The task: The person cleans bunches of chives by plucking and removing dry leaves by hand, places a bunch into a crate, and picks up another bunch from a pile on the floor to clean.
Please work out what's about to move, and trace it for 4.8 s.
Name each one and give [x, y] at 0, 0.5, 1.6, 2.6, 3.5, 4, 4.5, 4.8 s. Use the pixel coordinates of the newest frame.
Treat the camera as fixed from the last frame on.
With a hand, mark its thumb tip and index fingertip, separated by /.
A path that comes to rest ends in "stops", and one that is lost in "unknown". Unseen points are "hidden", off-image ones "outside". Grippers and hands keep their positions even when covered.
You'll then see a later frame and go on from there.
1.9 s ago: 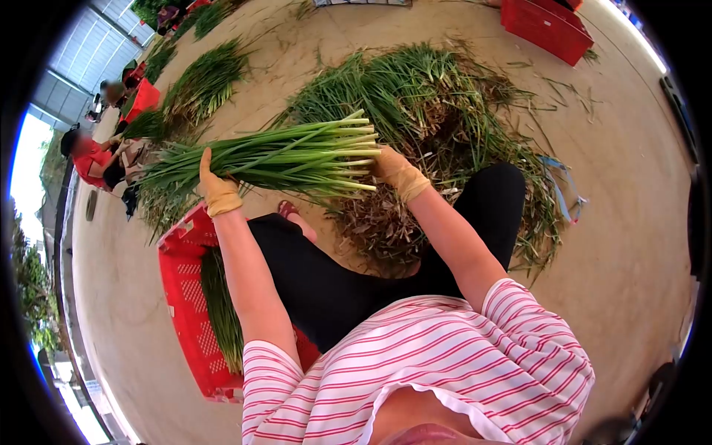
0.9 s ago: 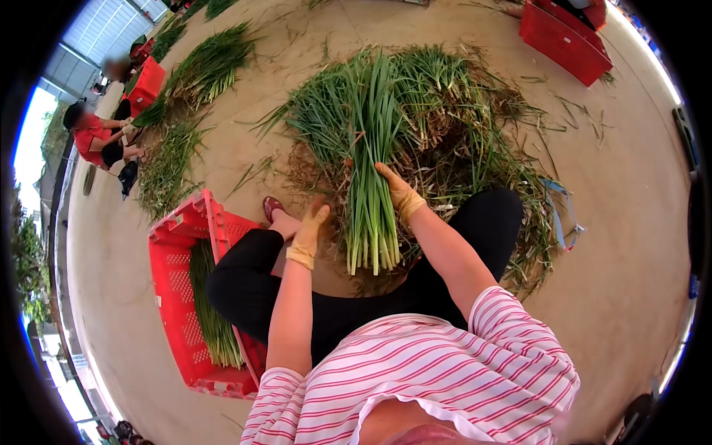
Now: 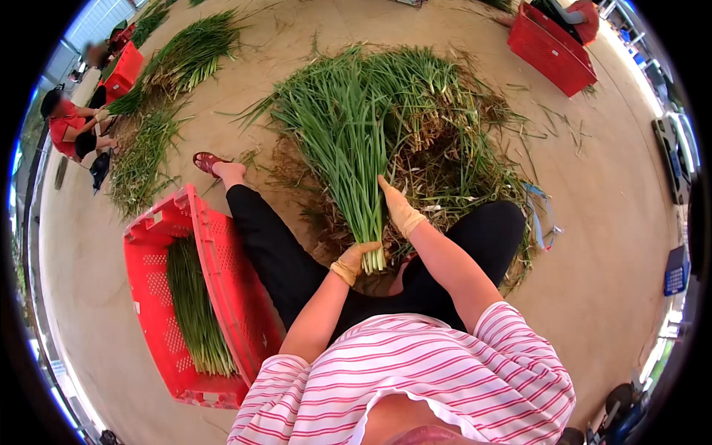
bunch of green chives: [358, 178] [359, 184] [368, 190] [368, 191] [352, 185] [372, 185] [373, 185] [367, 190]
right hand: [381, 176]/[370, 184] [371, 164]/[378, 157] [380, 223]/[375, 219] [480, 144]/[468, 140] [508, 146]/[547, 138] [378, 208]/[373, 208] [363, 229]/[367, 210] [377, 230]/[372, 228]

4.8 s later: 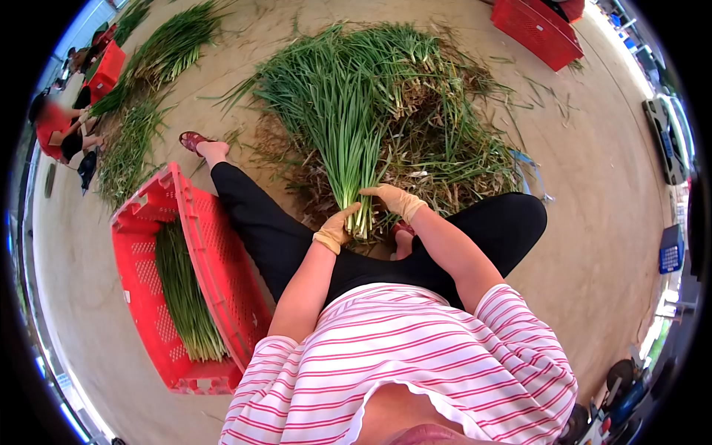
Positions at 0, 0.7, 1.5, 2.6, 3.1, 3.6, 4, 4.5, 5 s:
left hand: [357, 202]/[366, 201] [355, 212]/[364, 209] [363, 220]/[371, 213] [357, 210]/[362, 208] [370, 219]/[368, 204] [368, 212]/[372, 206] [371, 216]/[371, 207] stops
right hand: [362, 194]/[356, 193] [371, 164]/[386, 165] [497, 101]/[504, 97] [507, 114]/[498, 109] [348, 208]/[377, 210] [358, 200]/[368, 195] [355, 184]/[361, 182] [355, 136]/[357, 139] [361, 117]/[362, 122]

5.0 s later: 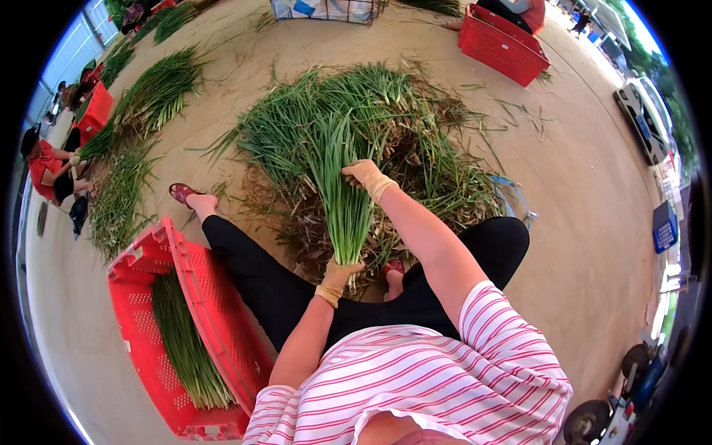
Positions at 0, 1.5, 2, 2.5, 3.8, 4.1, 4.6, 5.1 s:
bunch of green chives: [343, 195] [339, 193] [338, 201] [328, 204] [318, 205] [325, 207] [323, 207] [335, 206]
left hand: [362, 261]/[357, 249] [357, 259]/[355, 255] [340, 253]/[355, 250] [348, 262]/[353, 258] [338, 256]/[345, 256] [348, 259]/[353, 257] [335, 259]/[347, 250] [340, 272]/[350, 257]
right hand: [342, 168]/[343, 172] [346, 239]/[338, 238] [340, 239]/[334, 235] [348, 241]/[359, 242] [346, 229]/[351, 225] [354, 217]/[362, 217] [347, 231]/[368, 232] [374, 173]/[375, 173]

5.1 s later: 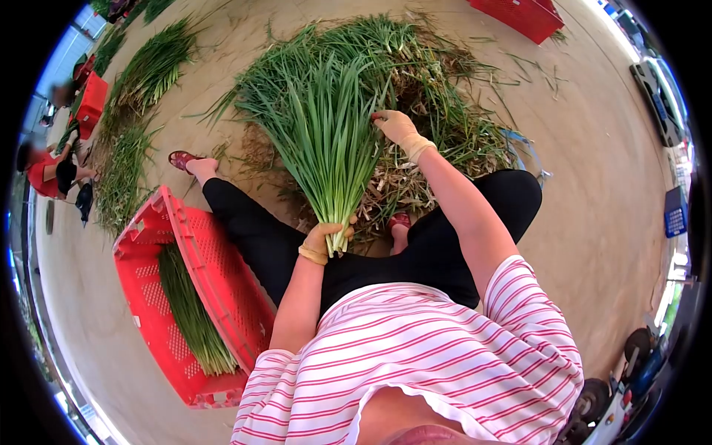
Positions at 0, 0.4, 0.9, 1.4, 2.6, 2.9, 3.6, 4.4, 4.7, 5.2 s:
bunch of green chives: [332, 156] [335, 158] [337, 156] [339, 158] [334, 164] [333, 163] [342, 163] [338, 164] [332, 161] [313, 172]
left hand: [339, 226]/[350, 209] [341, 227]/[353, 212] [344, 227]/[355, 211] [347, 228]/[356, 213] [346, 212]/[358, 210] [343, 211]/[357, 211] [343, 214]/[357, 212] [341, 213]/[355, 212] [336, 220]/[342, 208] [315, 259]/[319, 235]
right hand: [375, 121]/[376, 121] [379, 157]/[375, 156] [383, 142]/[388, 116] [378, 165]/[374, 162] [358, 170]/[357, 167] [358, 178]/[356, 175] [430, 118]/[430, 116] [451, 89]/[461, 81] [385, 148]/[388, 153] [338, 93]/[351, 96]

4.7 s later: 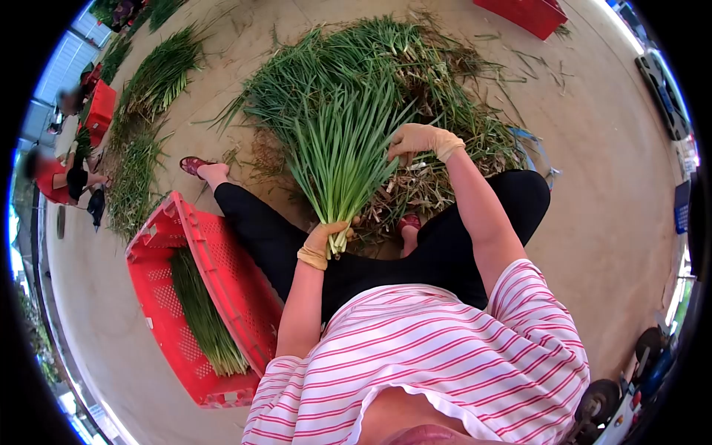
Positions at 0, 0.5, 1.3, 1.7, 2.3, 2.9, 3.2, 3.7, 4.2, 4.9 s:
bunch of green chives: [339, 165] [321, 176] [301, 112] [333, 107] [329, 131] [303, 156] [304, 151] [285, 179] [275, 182] [275, 156]
left hand: [344, 222]/[351, 210] [324, 261]/[328, 237] [289, 197]/[300, 173] [354, 168]/[342, 153] [352, 181]/[332, 176] [280, 147]/[276, 145] [191, 146]/[174, 138] [321, 168]/[333, 161] [281, 181]/[290, 165] [292, 168]/[299, 138]
right hand: [392, 150]/[395, 155] [343, 97]/[356, 100] [466, 70]/[485, 71] [341, 154]/[340, 146] [348, 179]/[339, 171] [350, 200]/[338, 182] [357, 191]/[345, 176] [359, 196]/[348, 163] [353, 233]/[341, 199] [351, 240]/[325, 219]

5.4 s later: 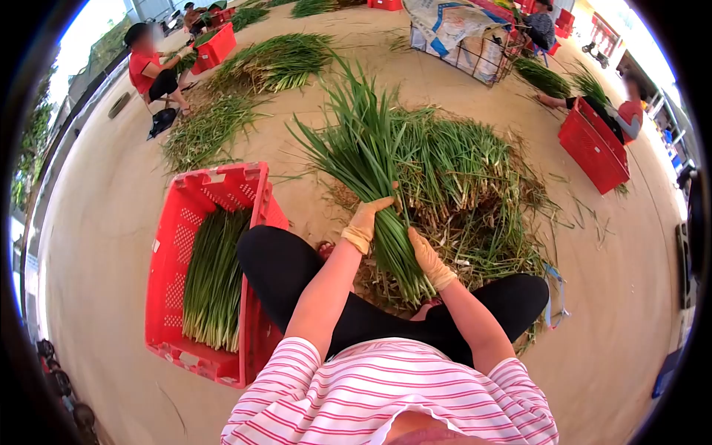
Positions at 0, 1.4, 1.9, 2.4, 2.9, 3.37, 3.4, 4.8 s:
bunch of green chives: [375, 189] [370, 197] [359, 210] [348, 207] [357, 212] [355, 212] [354, 212] [374, 202]
left hand: [391, 197]/[397, 187] [389, 210]/[390, 197] [349, 194]/[354, 184] [332, 193]/[339, 177] [339, 197]/[345, 180] [340, 198]/[344, 183] [341, 199]/[345, 184] [386, 213]/[391, 203]
right hand: [410, 229]/[394, 235] [414, 162]/[415, 160] [444, 173]/[437, 165] [403, 261]/[403, 250] [423, 235]/[425, 227] [423, 235]/[425, 228] [423, 236]/[425, 229] [377, 259]/[393, 228]

